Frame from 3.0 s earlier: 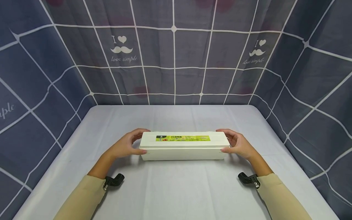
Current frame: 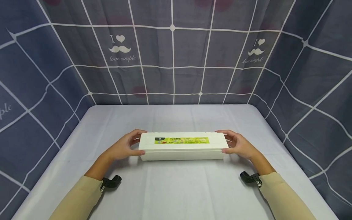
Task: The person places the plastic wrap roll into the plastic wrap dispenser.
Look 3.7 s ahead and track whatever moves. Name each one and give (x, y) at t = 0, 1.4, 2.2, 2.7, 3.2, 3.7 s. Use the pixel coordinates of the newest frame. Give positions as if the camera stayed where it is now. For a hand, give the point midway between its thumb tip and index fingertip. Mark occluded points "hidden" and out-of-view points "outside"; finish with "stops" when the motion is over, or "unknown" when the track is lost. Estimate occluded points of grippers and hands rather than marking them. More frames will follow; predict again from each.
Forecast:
right hand: (219, 143) (215, 139) stops

